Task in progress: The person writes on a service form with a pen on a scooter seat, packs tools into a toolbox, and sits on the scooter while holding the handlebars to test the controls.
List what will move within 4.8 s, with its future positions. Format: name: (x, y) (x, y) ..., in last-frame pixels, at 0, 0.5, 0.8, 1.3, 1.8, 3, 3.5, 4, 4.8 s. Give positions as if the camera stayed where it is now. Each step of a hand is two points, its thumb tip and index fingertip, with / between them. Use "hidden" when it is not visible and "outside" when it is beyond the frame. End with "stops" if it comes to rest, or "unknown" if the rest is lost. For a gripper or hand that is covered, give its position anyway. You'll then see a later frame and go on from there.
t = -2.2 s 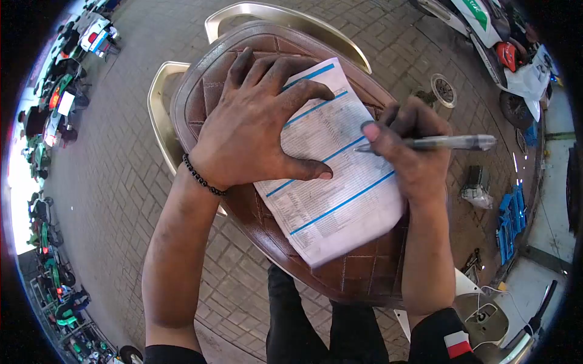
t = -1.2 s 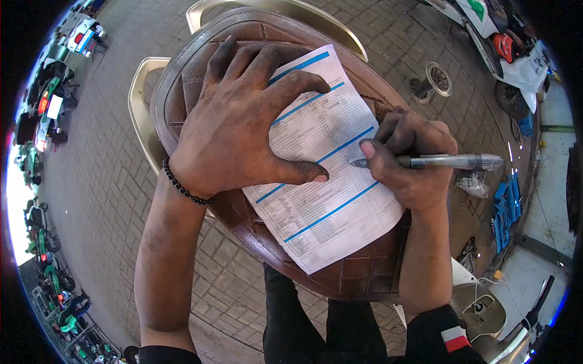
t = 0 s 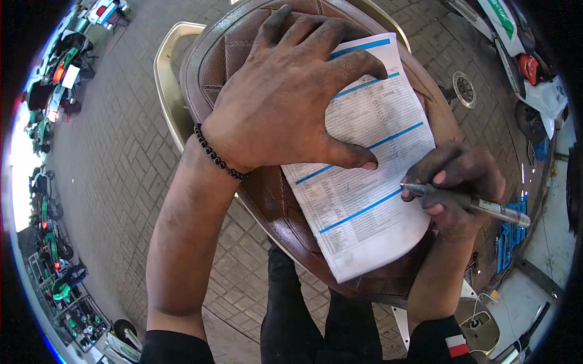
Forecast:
clear ballpoint pen: (465, 202) (470, 197) (470, 188) (468, 181) (468, 179) (472, 182) stops
white service form with blue stripes: (355, 155) (337, 141) (335, 138) (336, 138) stops
left hand: (352, 148)/(387, 77) (358, 192)/(362, 166) (364, 189)/(358, 161) (361, 188)/(358, 160) (360, 184)/(357, 157) stops
right hand: (418, 212)/(444, 177) (409, 168)/(447, 181) (411, 156)/(444, 170) (411, 152)/(444, 167) (412, 150)/(442, 170) (414, 159)/(445, 171) (419, 157)/(448, 170) stops

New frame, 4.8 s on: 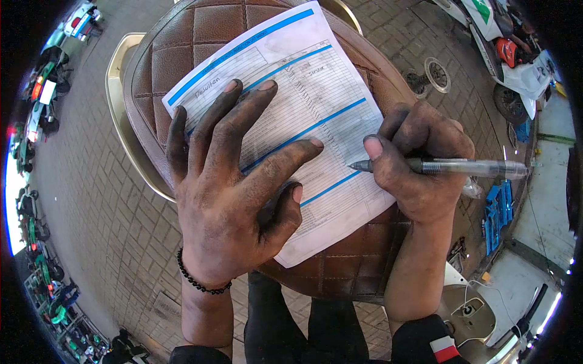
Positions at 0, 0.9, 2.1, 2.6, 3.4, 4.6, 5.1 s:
clear ballpoint pen: (439, 167) (441, 168) (463, 236) (345, 344) hidden outside outside
white service form with blue stripes: (287, 127) hidden (296, 128) (332, 174) (454, 353) stops
right hand: (365, 148)/(403, 157) (363, 155)/(403, 160) (439, 230)/(462, 222) (332, 346)/(355, 339) outside outside outside

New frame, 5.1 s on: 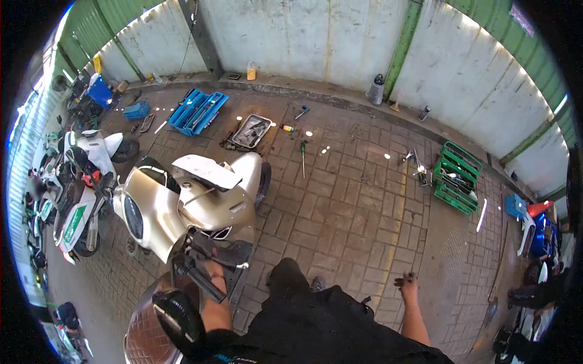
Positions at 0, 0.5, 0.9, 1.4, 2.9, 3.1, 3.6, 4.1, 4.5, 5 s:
clear ballpoint pen: (405, 279) (344, 165) (348, 125) (325, 105) (275, 112) (318, 120) hidden hidden hidden hidden
short green-handled screwdriver: (301, 115) (301, 115) (301, 115) (301, 115) (301, 115) (310, 115) (297, 109) (283, 127) (262, 133) (250, 135)
left hand: (216, 256)/(212, 257) (282, 279)/(276, 285) (274, 188)/(271, 199) (285, 159)/(284, 166) (243, 157)/(241, 166) (242, 155)/(240, 164) (244, 159)/(244, 169) (263, 121)/(261, 126) (280, 126)/(278, 131) (273, 124)/(271, 130)
right hand: (404, 274)/(404, 276) (339, 166)/(342, 163) (345, 127)/(342, 128) (323, 104)/(325, 107) (271, 115)/(274, 113) (307, 117)/(316, 119) (299, 112)/(300, 111) (285, 130)/(286, 127) (265, 133)/(263, 132) (237, 141)/(236, 139)

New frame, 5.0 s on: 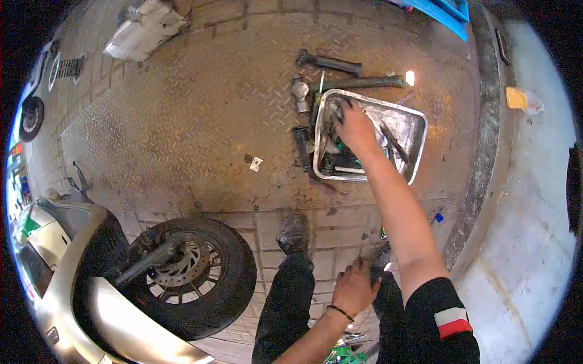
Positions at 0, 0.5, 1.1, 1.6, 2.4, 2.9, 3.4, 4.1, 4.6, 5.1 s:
short green-handled screwdriver: (363, 158) (350, 117) (350, 117) (350, 117) hidden hidden hidden hidden hidden hidden
rectangular metal tray: (372, 137) (372, 137) (370, 139) (366, 138) (380, 152) stops
thin T-shaped socket wrench: (322, 82) (312, 86) (333, 125) (333, 125) hidden hidden hidden hidden hidden hidden
left hand: (378, 279)/(366, 261) (373, 286)/(369, 269) (382, 291)/(374, 270) (334, 298)/(321, 283) unknown
right hand: (335, 117)/(343, 108) (304, 89)/(317, 85) (323, 170)/(334, 157) (352, 190)/(361, 179) unknown

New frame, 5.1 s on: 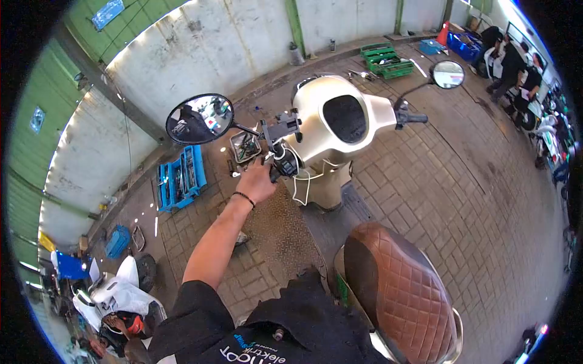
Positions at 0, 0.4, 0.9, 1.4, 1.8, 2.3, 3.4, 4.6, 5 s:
gold scooter with brown quilted seat: (351, 214) (348, 213) (351, 177) (330, 165) stops
left hand: (273, 183)/(269, 161) (266, 168)/(266, 148) (285, 164)/(282, 158) (214, 231)/(215, 223) (178, 271)/(180, 275) (164, 231)/(167, 238) (159, 195)/(158, 190) (167, 202)/(172, 200) (177, 179)/(178, 179)
right hand: (432, 329)/(429, 332) (406, 295)/(407, 299) (340, 256)/(346, 254) (257, 227)/(263, 228) (211, 196)/(219, 199) (196, 156)/(206, 157) (179, 179)/(182, 174) (215, 199)/(220, 201) (226, 234)/(231, 237)

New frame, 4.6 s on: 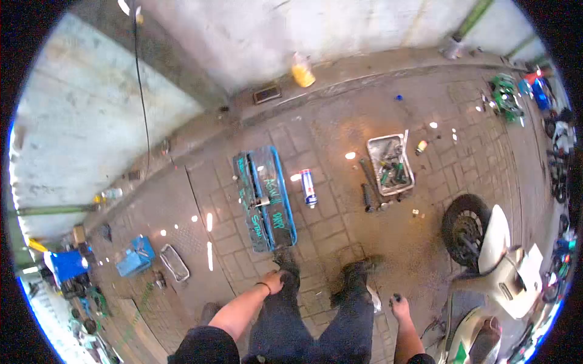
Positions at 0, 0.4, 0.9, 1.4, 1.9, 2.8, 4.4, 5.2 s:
gold scooter with brown quilted seat: (496, 296) (496, 296) (496, 296) (490, 314) (495, 322) (499, 315) hidden (505, 273)
left hand: (282, 283)/(284, 271) (329, 269)/(323, 260) (509, 331)/(504, 323) (518, 322)/(515, 310) (509, 344)/(523, 330) (505, 347)/(511, 339) unknown
right hand: (391, 297)/(394, 296) (411, 345)/(410, 343) outside/(398, 363) outside outside outside unknown

